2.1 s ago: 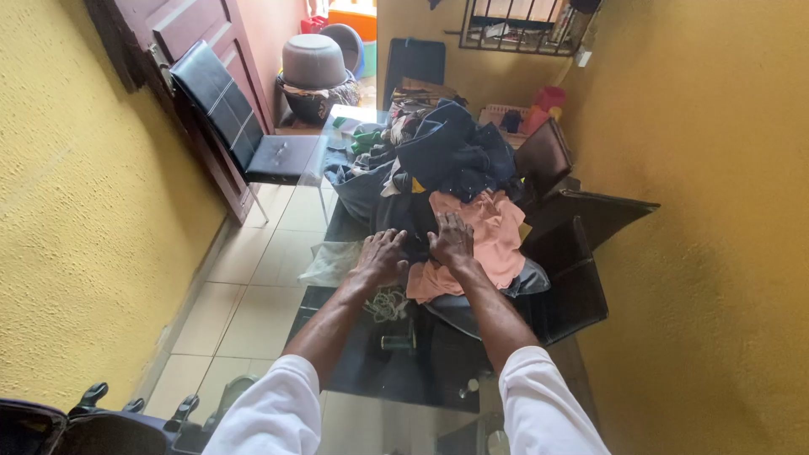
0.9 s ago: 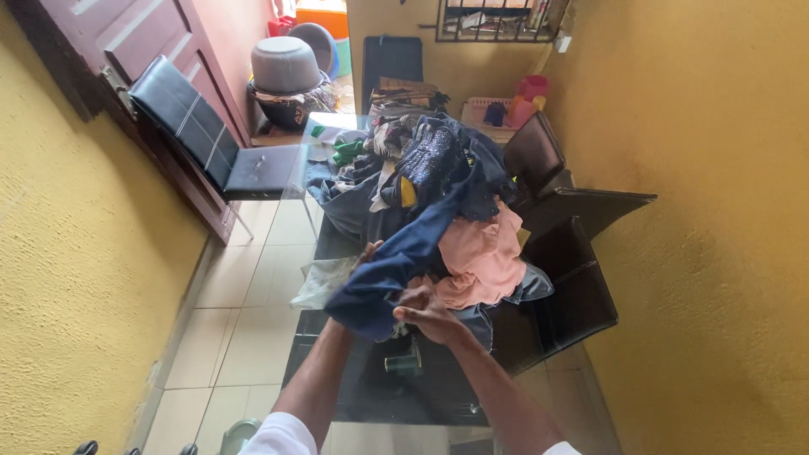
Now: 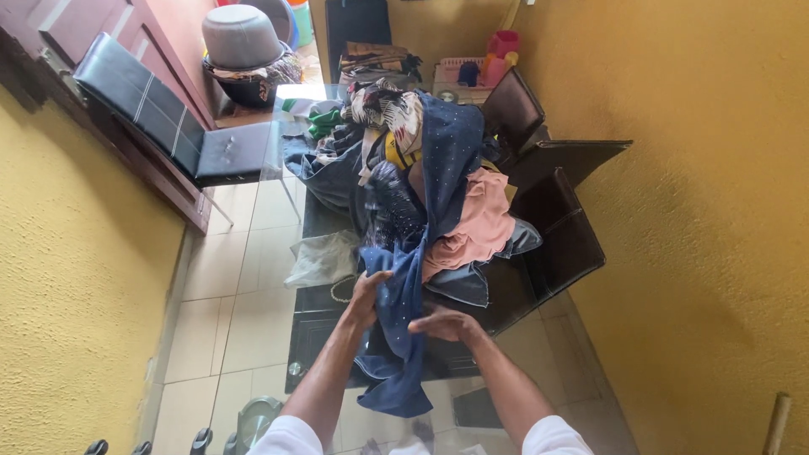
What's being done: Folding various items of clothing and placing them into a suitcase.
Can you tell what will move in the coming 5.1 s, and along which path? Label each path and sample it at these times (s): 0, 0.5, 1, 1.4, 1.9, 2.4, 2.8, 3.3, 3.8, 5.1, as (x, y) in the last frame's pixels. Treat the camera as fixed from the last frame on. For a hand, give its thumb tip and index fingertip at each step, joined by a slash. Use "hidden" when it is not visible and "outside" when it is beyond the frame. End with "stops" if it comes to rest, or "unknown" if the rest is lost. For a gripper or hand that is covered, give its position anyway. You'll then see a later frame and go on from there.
blue rhinestone-studded jeans: (404, 253) (411, 264) (408, 257) (392, 291) (400, 286) (421, 299) (412, 320) (403, 344) (430, 399) outside
left hand: (390, 271)/(397, 268) (375, 277)/(410, 294) (372, 256)/(389, 260) (348, 281)/(354, 283) (381, 303)/(381, 288) (416, 296)/(401, 271) (421, 306)/(409, 286) (403, 331)/(390, 309) (413, 372)/(368, 321) outside
right hand: (409, 333)/(406, 314) (408, 272)/(412, 254) (437, 280)/(425, 272) (459, 242)/(449, 247) (448, 204)/(446, 211) (433, 230)/(441, 231) (421, 255)/(412, 249) (423, 325)/(445, 276) (481, 363)/(464, 348) outside

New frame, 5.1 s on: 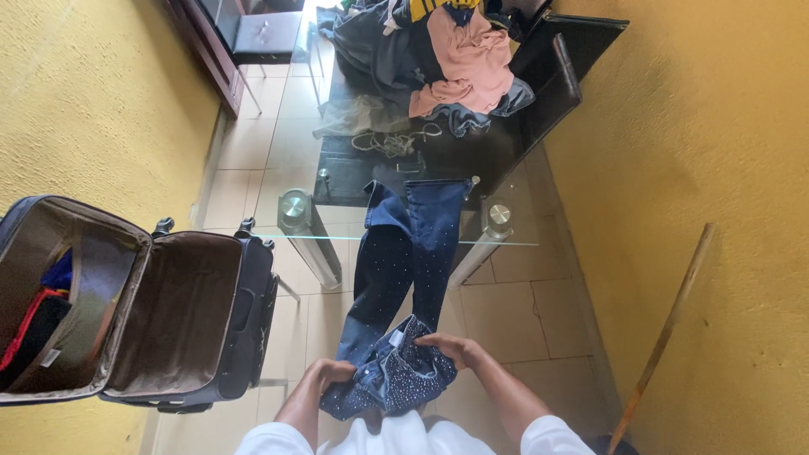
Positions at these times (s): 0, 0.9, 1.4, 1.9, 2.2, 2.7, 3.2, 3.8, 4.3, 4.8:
blue rhinestone-studded jeans: (394, 329) (389, 271) (403, 252) (400, 222) (401, 209) (413, 181) (409, 169) (407, 175) stops
left hand: (352, 393)/(362, 407) (337, 247)/(339, 241) (342, 226)/(345, 226) (329, 179)/(338, 182) (328, 157)/(338, 164) (352, 101)/(359, 110) (352, 67)/(356, 76) (354, 56)/(354, 66) (359, 57)/(354, 63) (394, 113)/(382, 95)
right hand: (420, 337)/(416, 342) (453, 248)/(443, 247) (470, 209)/(469, 206) (463, 180)/(463, 182) (471, 163)/(469, 163) (483, 101)/(479, 103) (468, 62)/(464, 65) (446, 49)/(446, 56) (444, 51)/(448, 50) (421, 107)/(434, 94)

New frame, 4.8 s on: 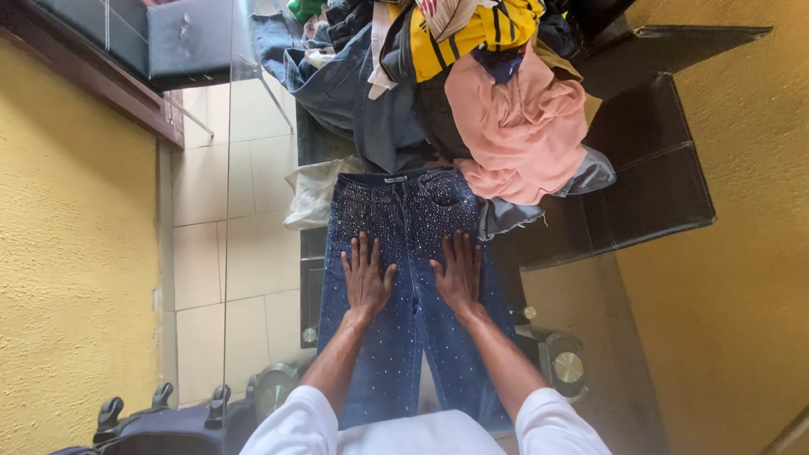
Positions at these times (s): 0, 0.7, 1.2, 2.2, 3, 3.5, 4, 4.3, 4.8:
blue rhinestone-studded jeans: (412, 291) (412, 291) (407, 308) (396, 302) (388, 337) (391, 339) (383, 332) stops
left hand: (394, 266)/(374, 239) (428, 429)/(408, 398) outside (504, 454)/(482, 435) outside/(455, 452) outside outside outside outside
right hand: (432, 259)/(449, 234) (467, 400)/(476, 370) (513, 413)/(523, 404) (477, 378)/(480, 368) (453, 320)/(452, 296) (369, 356)/(369, 323) (428, 360)/(425, 369) (415, 369)/(413, 370) (424, 363)/(420, 355)

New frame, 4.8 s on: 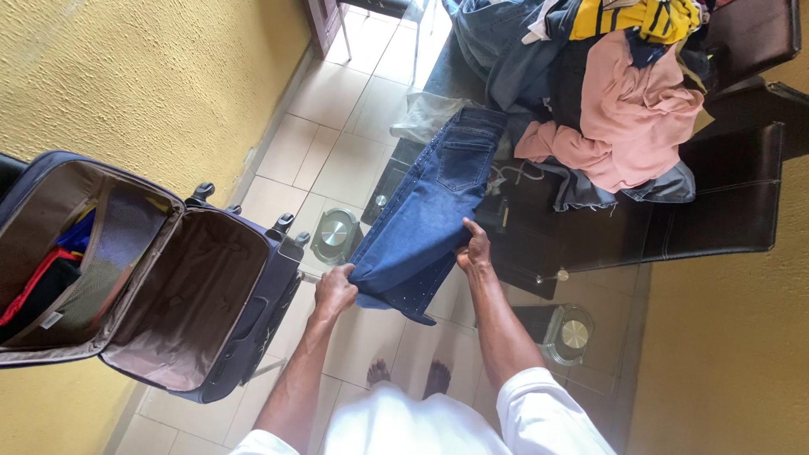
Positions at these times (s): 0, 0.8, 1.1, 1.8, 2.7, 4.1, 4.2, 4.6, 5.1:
blue rhinestone-studded jeans: (423, 217) (419, 218) (420, 228) (439, 212) (435, 197) (442, 220) (444, 223) stops
left hand: (345, 288)/(353, 265) (347, 278)/(351, 278) (359, 298)/(355, 288) (393, 232)/(391, 221) (440, 121)/(423, 112) (401, 274)/(397, 260) (398, 282)/(392, 264) (392, 285)/(389, 270) (377, 305)/(369, 295)
right hand: (465, 218)/(461, 217) (458, 225)/(470, 208) (462, 242)/(482, 213) (469, 224)/(468, 225) (483, 204)/(474, 208) (464, 272)/(470, 263) (462, 275)/(473, 265) (450, 293)/(462, 281) (458, 329)/(462, 331)

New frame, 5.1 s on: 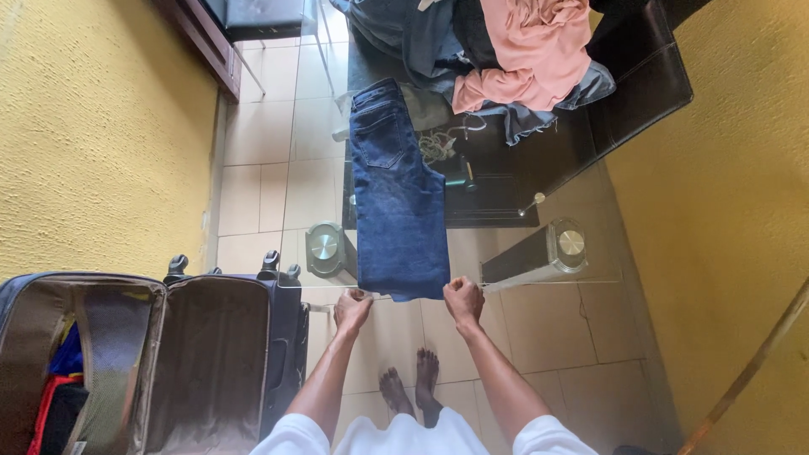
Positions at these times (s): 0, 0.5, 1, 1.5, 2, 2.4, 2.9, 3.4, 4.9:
blue rhinestone-studded jeans: (399, 200) (400, 209) (401, 234) (404, 241) (403, 267) (405, 271) (407, 268) (401, 220) (391, 178)
left hand: (367, 295)/(357, 290) (379, 313)/(370, 306) (384, 323)/(377, 314) (379, 304)/(371, 284) (374, 320)/(373, 287) (375, 329)/(376, 305) (375, 320)/(363, 275) (368, 247)/(334, 208) (351, 106)/(350, 110)
right hand: (448, 286)/(453, 287) (430, 306)/(434, 298) (431, 323)/(432, 316) (441, 300)/(435, 283) (438, 316)/(435, 283) (452, 326)/(440, 287) (456, 313)/(437, 276) (439, 218)/(435, 211) (408, 101)/(408, 101)

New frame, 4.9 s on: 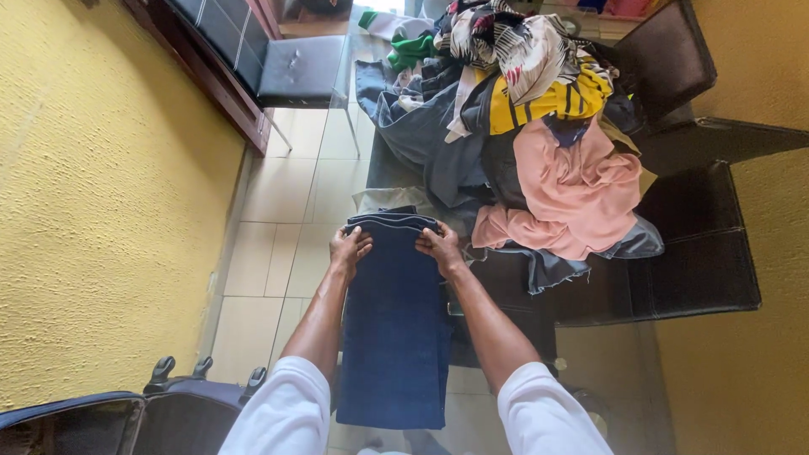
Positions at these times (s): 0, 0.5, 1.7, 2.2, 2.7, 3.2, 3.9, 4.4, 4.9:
blue rhinestone-studded jeans: (393, 316) (399, 321) (398, 313) (404, 254) (401, 247) (399, 256) (288, 404) outside outside
left hand: (359, 227)/(359, 228) (393, 272)/(383, 250) (359, 335)/(350, 319) (352, 232)/(358, 229) (366, 222)/(355, 216) (378, 244)/(368, 248) (251, 417)/(250, 407) outside outside
right hand: (424, 229)/(425, 223) (420, 255)/(433, 234) (443, 337)/(448, 312) (441, 251)/(442, 253) (432, 231)/(448, 241) (419, 237)/(421, 244) (292, 381)/(301, 361) outside outside

